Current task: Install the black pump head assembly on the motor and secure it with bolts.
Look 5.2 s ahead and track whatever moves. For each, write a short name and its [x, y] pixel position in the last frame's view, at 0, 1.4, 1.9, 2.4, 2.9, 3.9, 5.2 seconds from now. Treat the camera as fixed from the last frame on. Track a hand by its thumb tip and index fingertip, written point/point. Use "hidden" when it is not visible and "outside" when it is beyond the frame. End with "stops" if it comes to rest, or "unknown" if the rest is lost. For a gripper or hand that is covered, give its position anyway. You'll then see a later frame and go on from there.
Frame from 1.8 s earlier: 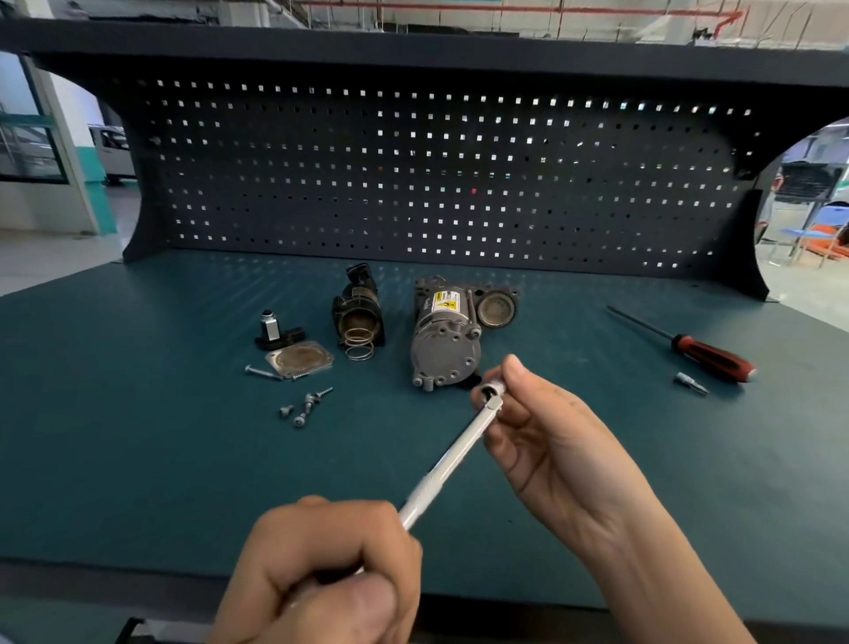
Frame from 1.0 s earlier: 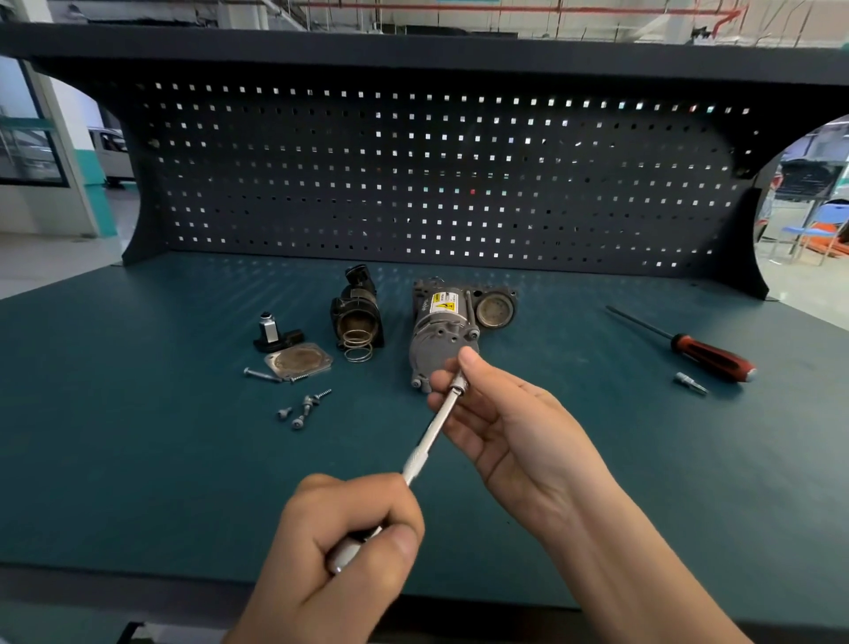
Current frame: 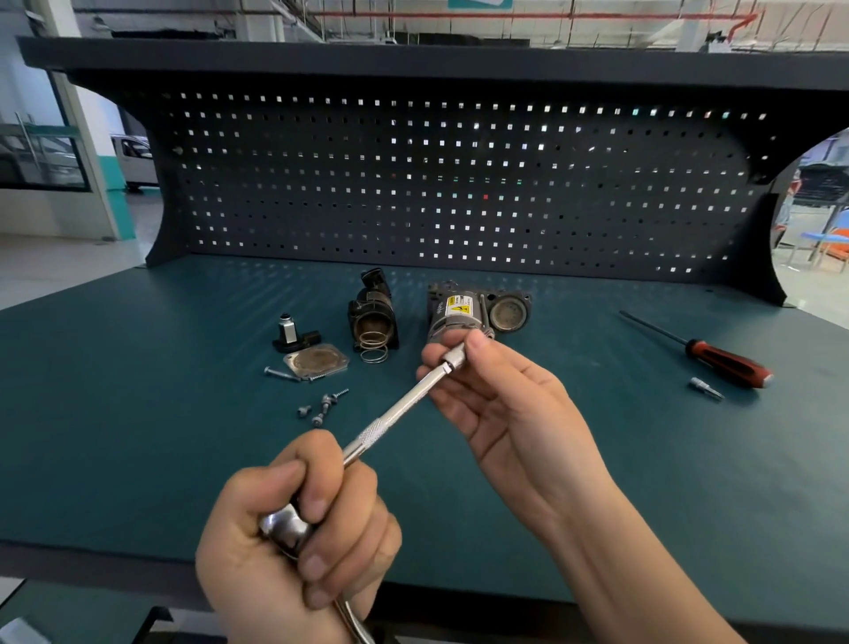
chrome ratchet wrench with extension and black grip: hidden [187, 327] [181, 326] [181, 344] [245, 390] [240, 434] [240, 434]
black cylindrical pump head assembly: [374, 315] [366, 299] [374, 302] [377, 243] [501, 437] [506, 431] [510, 447]
small black valve cap with metal core: [293, 337] [293, 337] [293, 337] [293, 337] [293, 337] [295, 333] [497, 343]
left hand: [330, 422]/[311, 449] [202, 276]/[209, 306] [216, 298]/[216, 317] [184, 309]/[180, 327] [271, 399]/[258, 402] [292, 329]/[283, 301] [460, 297]/[483, 304]
right hand: [468, 339]/[436, 341] [342, 313]/[369, 295] [357, 301]/[385, 300] [416, 277]/[400, 237] [560, 491]/[504, 406] [531, 450]/[527, 395] [518, 340]/[511, 352]

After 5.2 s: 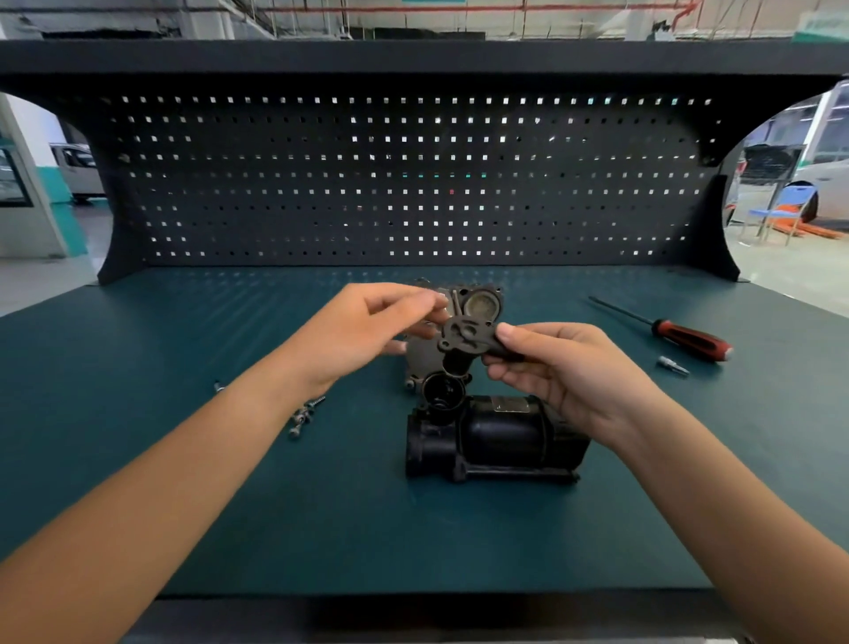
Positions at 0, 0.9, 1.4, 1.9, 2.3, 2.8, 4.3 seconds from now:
small black valve cap with metal core: [471, 340] [448, 351] [441, 370] [432, 391] stops
short silver bolt: hidden hidden hidden hidden hidden [287, 424] [385, 366]
left hand: [431, 296]/[454, 301] [435, 336]/[446, 311] [429, 361]/[403, 358] [413, 381]/[404, 380] [370, 371]/[371, 357] [287, 423]/[289, 423] [371, 359]/[393, 355]
right hand: [491, 335]/[485, 348] [415, 311]/[438, 324] [450, 369]/[458, 353] [442, 388]/[446, 363] [442, 420]/[440, 357] stops

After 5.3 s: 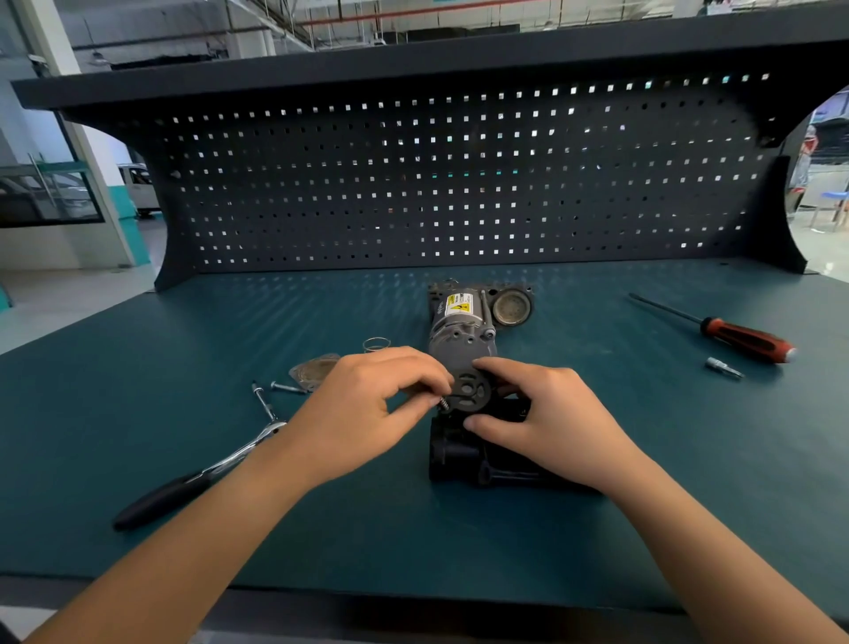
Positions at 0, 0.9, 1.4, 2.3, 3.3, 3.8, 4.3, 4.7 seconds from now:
chrome ratchet wrench with extension and black grip: [241, 453] [241, 453] [241, 453] [241, 453] [211, 395] [235, 330] [249, 330] [274, 298]
small black valve cap with metal core: [464, 392] [455, 392] [461, 393] [463, 394] [451, 404] stops
left hand: [436, 394]/[447, 390] [414, 365]/[425, 358] [442, 396]/[449, 382] [447, 410]/[449, 382] [163, 412]/[170, 431] [162, 346]/[199, 404] [170, 352]/[198, 407] [192, 291]/[172, 358]
right hand: [461, 416]/[462, 353] [461, 417]/[462, 354] [461, 416]/[462, 354] [462, 416]/[466, 339] [442, 402]/[437, 381] [442, 398]/[437, 387] stops

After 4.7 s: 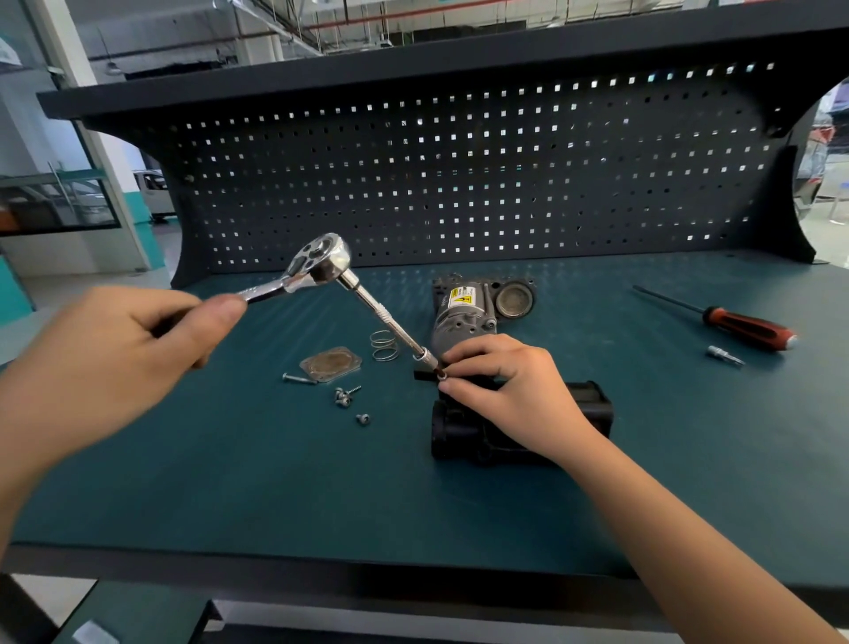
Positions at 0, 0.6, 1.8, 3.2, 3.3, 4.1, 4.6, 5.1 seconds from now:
chrome ratchet wrench with extension and black grip: [285, 284] [335, 248] [393, 203] [376, 209] [377, 209] [390, 220] [383, 221] [384, 205]
left hand: [212, 279]/[193, 343] [297, 250]/[214, 311] [339, 174]/[333, 207] [321, 219]/[350, 186] [312, 218]/[342, 182] [251, 229]/[285, 188] [239, 204]/[279, 173] [220, 193]/[261, 187]
right hand: [440, 381]/[436, 372] [433, 363]/[426, 359] [420, 330]/[425, 346] [425, 318]/[429, 308] [425, 321]/[420, 311] [429, 339]/[418, 309] [440, 346]/[413, 329] [434, 334]/[425, 331]

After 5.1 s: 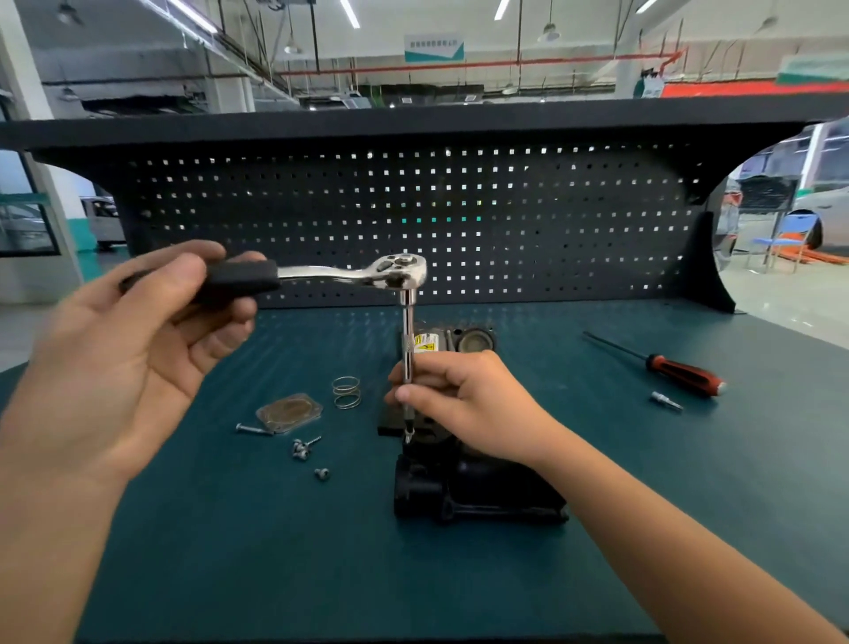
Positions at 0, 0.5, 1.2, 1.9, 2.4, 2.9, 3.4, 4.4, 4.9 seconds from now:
chrome ratchet wrench with extension and black grip: [352, 276] [363, 275] [360, 329] [401, 338] [386, 338] [371, 339] [339, 285] [351, 279] [390, 330]
left hand: [185, 260]/[228, 250] [209, 236]/[222, 236] [280, 408]/[300, 365] [395, 429]/[426, 388] unknown
right hand: [398, 388]/[389, 386] [403, 407]/[391, 403] [391, 409]/[399, 401] [393, 410]/[399, 417] unknown

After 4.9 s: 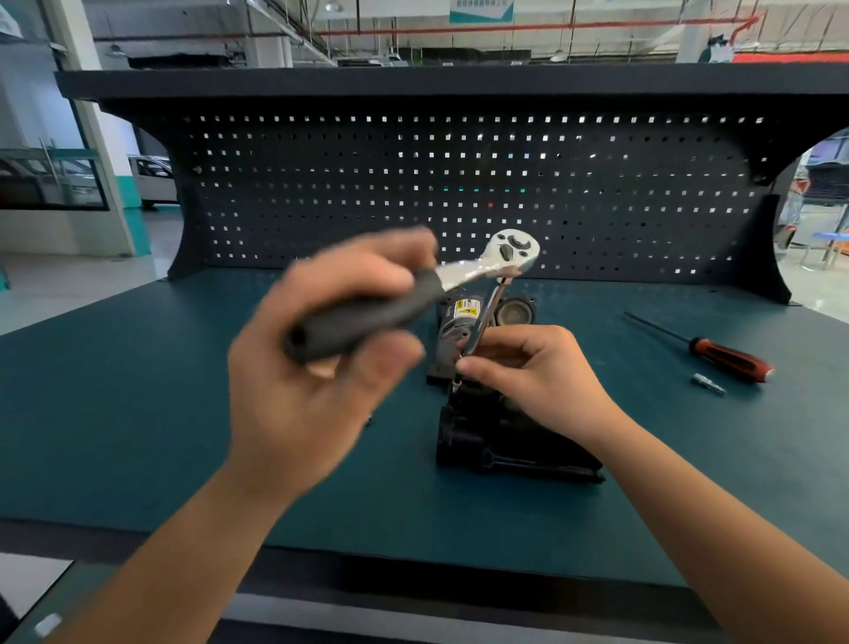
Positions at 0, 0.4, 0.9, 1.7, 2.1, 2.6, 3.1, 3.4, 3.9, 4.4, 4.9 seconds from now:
chrome ratchet wrench with extension and black grip: [462, 274] [403, 221] [418, 238] [405, 219] [410, 254] [375, 232] [412, 278] [392, 235] [403, 222] [412, 228] [431, 277]
left hand: [411, 323]/[414, 269] [274, 185]/[306, 189] [391, 252]/[340, 214] [336, 193]/[347, 187] [408, 272]/[402, 255] [302, 205]/[336, 206] [400, 281]/[355, 260] [320, 213]/[311, 216] [331, 208]/[331, 201] [327, 197]/[338, 191] [433, 297]/[436, 293]
right hand: [454, 366]/[448, 348] [460, 358]/[439, 325] [454, 352]/[441, 343] [448, 339]/[443, 347] [437, 343]/[436, 351] [437, 344]/[413, 320] [446, 370]/[430, 343] [441, 344]/[433, 317] [445, 333]/[440, 304] [453, 344]/[437, 340] [438, 338]/[446, 336]

